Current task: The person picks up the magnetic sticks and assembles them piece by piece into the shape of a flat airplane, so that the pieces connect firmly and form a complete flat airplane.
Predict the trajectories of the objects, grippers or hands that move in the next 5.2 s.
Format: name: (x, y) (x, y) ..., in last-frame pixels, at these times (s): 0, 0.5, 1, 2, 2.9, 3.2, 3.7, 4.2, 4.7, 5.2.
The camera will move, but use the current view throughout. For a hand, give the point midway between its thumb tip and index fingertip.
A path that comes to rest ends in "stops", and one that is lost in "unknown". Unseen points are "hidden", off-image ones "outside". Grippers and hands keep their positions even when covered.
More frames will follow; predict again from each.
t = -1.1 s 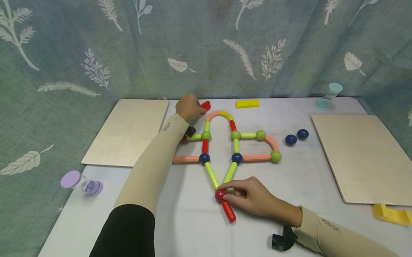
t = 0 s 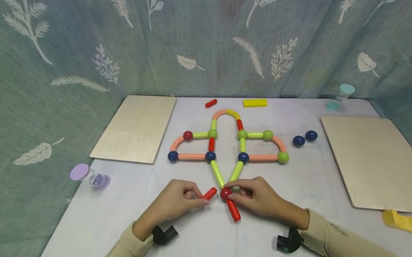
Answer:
short red magnetic stick: (209, 194) (218, 206) (217, 208) (215, 205) stops
dark blue magnetic ball: (299, 141) (299, 141) (299, 141) (298, 140) (257, 180) (246, 218) (242, 230) (241, 228) (241, 218) (241, 218)
left hand: (196, 199) (206, 214) (209, 204) (224, 194) (219, 195) stops
right hand: (220, 192) (220, 192) (220, 193) (292, 136) (254, 179) (241, 218) (237, 231) (235, 229) (246, 203) (303, 133)

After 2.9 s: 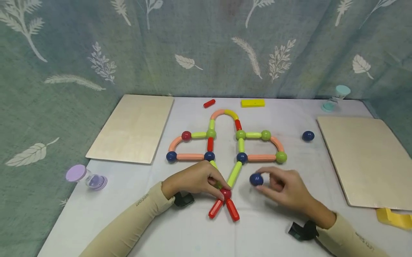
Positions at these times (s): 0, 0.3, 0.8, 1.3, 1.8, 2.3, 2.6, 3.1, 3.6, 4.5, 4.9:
dark blue magnetic ball: (256, 180) (246, 218) (242, 230) (242, 228) (241, 218) stops
dark blue magnetic ball: (308, 136) (308, 136) (308, 136) (308, 136) (308, 136) (308, 136) (306, 135) (276, 141) (212, 211) (213, 215) (211, 215)
left hand: (218, 195) (218, 194) (218, 194) (219, 193) (219, 192) (220, 192) (220, 189) (222, 185) (221, 185) (221, 186) (214, 188)
right hand: (252, 179) (240, 217) (236, 230) (234, 228) (245, 202) (300, 134) (298, 135) (266, 143) (205, 209) (206, 217) (209, 154)

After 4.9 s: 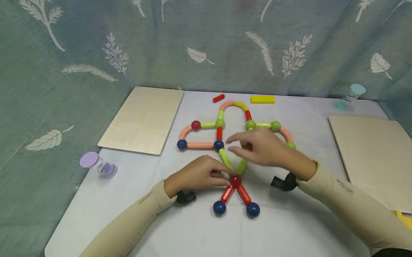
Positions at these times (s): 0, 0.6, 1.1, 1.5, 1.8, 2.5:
short red magnetic stick: (219, 98) (219, 98) (218, 98) (211, 113) (229, 187) (236, 208)
left hand: (222, 183) (209, 206) stops
right hand: (219, 149) (217, 98) (213, 100) (208, 117) (223, 189) (230, 211)

